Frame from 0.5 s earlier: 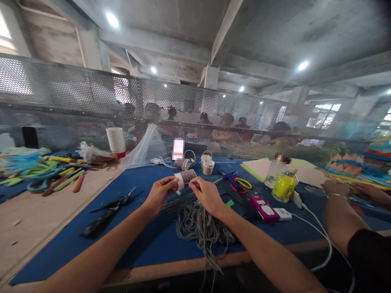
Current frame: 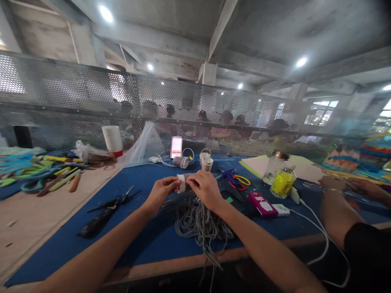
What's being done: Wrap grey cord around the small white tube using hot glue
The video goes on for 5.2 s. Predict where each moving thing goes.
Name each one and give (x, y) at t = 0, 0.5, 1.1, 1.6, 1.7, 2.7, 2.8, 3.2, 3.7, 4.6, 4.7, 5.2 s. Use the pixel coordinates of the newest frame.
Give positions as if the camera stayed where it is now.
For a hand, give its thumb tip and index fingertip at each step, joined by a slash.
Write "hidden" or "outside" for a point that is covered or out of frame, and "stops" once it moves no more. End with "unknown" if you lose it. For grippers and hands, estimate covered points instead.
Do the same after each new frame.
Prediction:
left hand: (182, 182)/(184, 181) (184, 184)/(187, 184) (185, 185)/(187, 185) (186, 186)/(188, 186) stops

